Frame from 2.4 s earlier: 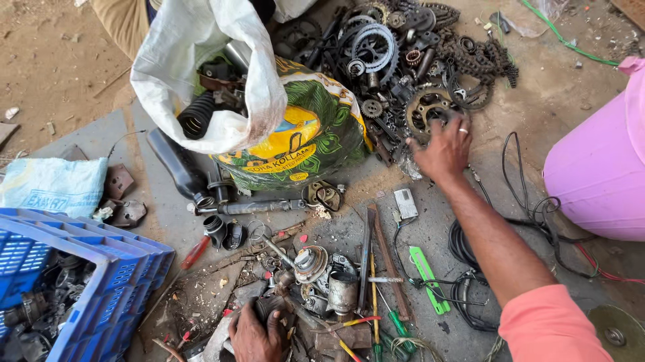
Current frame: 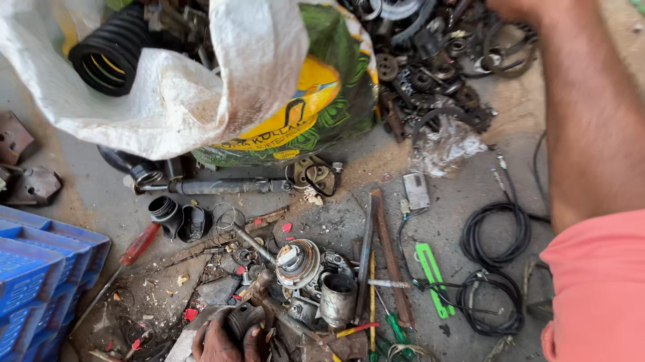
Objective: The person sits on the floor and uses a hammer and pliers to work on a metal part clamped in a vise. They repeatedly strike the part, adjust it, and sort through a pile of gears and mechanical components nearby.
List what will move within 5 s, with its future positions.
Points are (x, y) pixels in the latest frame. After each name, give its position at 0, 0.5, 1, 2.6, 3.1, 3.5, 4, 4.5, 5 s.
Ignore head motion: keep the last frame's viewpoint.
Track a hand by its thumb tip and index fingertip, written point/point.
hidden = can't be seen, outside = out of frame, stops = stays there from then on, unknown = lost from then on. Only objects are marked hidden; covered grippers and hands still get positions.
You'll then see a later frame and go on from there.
small copper-wound motor rotor: hidden hidden hidden hidden hidden hidden (520, 110) (329, 307) (300, 299)
left hand: (257, 326)/(228, 308) (260, 317)/(229, 300) (260, 318)/(228, 300) (260, 325)/(227, 311) (258, 327)/(226, 310) (258, 327)/(229, 309) (258, 342)/(226, 325) (258, 332)/(227, 320) (260, 325)/(232, 309)

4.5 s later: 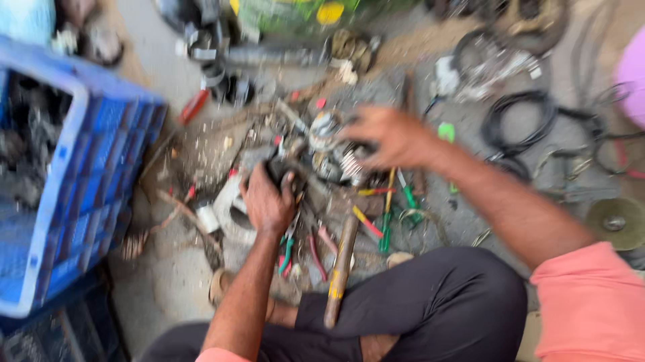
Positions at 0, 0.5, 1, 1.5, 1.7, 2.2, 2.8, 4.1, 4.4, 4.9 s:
small copper-wound motor rotor: (353, 161) (327, 159) stops
round gray metal housing with black fitting: hidden hidden hidden hidden hidden hidden hidden outside (500, 16) (339, 159)
left hand: (290, 174)/(265, 164) (292, 168)/(269, 155) (291, 164)/(268, 151) (293, 163)/(269, 149) (291, 164)/(269, 149) (291, 164)/(267, 151) (290, 166)/(267, 151) (287, 166)/(262, 149) (286, 171)/(263, 155) (288, 173)/(262, 159)
right hand: (359, 163)/(339, 141) (343, 166)/(342, 155) (350, 218)/(345, 181) (337, 252)/(335, 218) (335, 247)/(337, 218) (334, 247)/(337, 217) (417, 89)/(420, 64) outside outside (333, 188)/(322, 151)

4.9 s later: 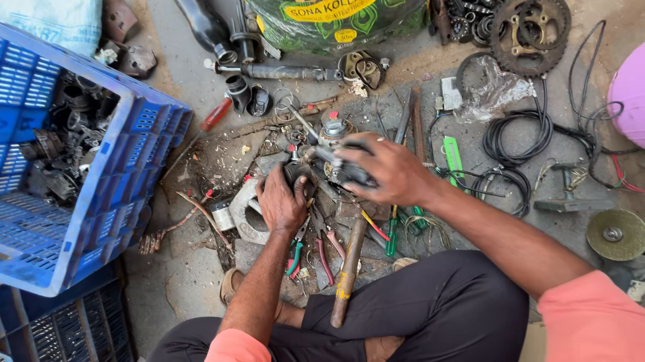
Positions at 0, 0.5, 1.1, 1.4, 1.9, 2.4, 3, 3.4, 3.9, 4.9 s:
green and yellow rice sack with white top: (333, 20) (333, 20) (333, 20) (333, 20) (333, 20) (333, 20) (333, 20) (333, 20) outside outside
round gray metal housing with black fitting: (351, 166) (363, 149) stops
right hand: (347, 187)/(338, 152) (374, 217)/(357, 190) (371, 204)/(360, 169) (372, 215)/(358, 180) (373, 222)/(354, 188) (374, 226)/(354, 189) (376, 227)/(353, 193) (371, 220)/(350, 183) outside outside

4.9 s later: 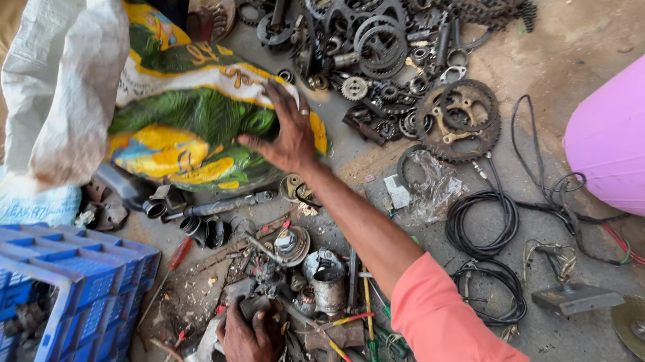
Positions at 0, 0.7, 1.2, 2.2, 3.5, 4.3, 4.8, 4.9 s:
long rusty flat file: (375, 261) (375, 261) (375, 261) (375, 261) (379, 261) (289, 79) (262, 15) (254, 8)
right hand: (243, 141)/(270, 82) (246, 148)/(277, 93) (254, 146)/(285, 95) (391, 78)/(400, 70) (391, 300)/(407, 286) (331, 95)/(324, 96) (285, 43)/(280, 20) (279, 32)/(270, 10)

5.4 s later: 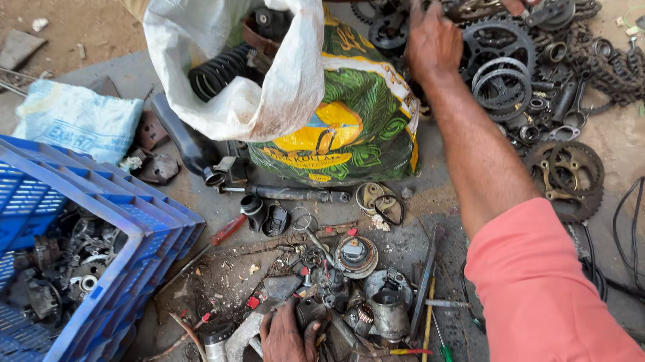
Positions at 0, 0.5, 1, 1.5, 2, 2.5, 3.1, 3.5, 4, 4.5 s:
long rusty flat file: (416, 10) (415, 6) (418, 23) (505, 120) (502, 129) (539, 157) (539, 157) (539, 157) (511, 130) (644, 106)
small dark and shiny metal part: hidden hidden hidden hidden (467, 121) (481, 163) (360, 303) stops
left hand: (315, 324)/(290, 295) (317, 325)/(291, 297) (319, 325)/(292, 298) (313, 315)/(289, 293) (314, 311)/(291, 291) (314, 319)/(290, 298) (317, 315)/(295, 294) (318, 312)/(295, 291) stops
right hand: (420, 25)/(413, 4) (420, 30)/outside (425, 53)/(428, 24) (514, 153)/(531, 143) (543, 118)/(503, 107) (505, 161)/(490, 147) (375, 327)/(356, 305) (475, 220)/(481, 208) (516, 170)/(541, 155) (608, 145)/(620, 155)

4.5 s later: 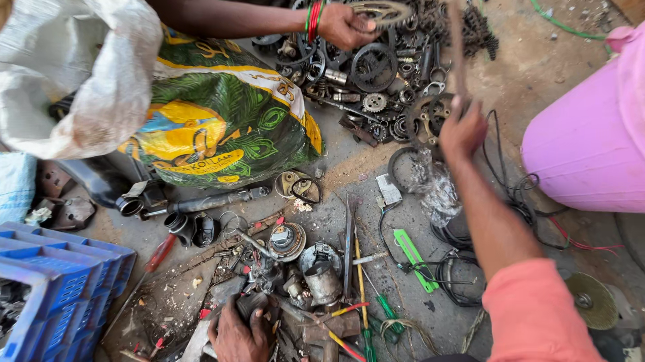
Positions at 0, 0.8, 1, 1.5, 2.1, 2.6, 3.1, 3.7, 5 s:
long rusty flat file: (459, 58) (438, 14) (432, 32) (400, 244) (366, 276) (356, 287) (351, 289) stops
round tarnished metal cap: hidden hidden hidden hidden hidden hidden (372, 102) (345, 224) (296, 274)
right hand: (455, 95)/(467, 101) (447, 41)/(450, 34) (439, 57)/(443, 59) (393, 230)/(391, 249) (357, 273)/(362, 275) (373, 296)/(380, 280) (403, 121)/(385, 126) (353, 213)/(352, 201) (317, 327)/(306, 298)

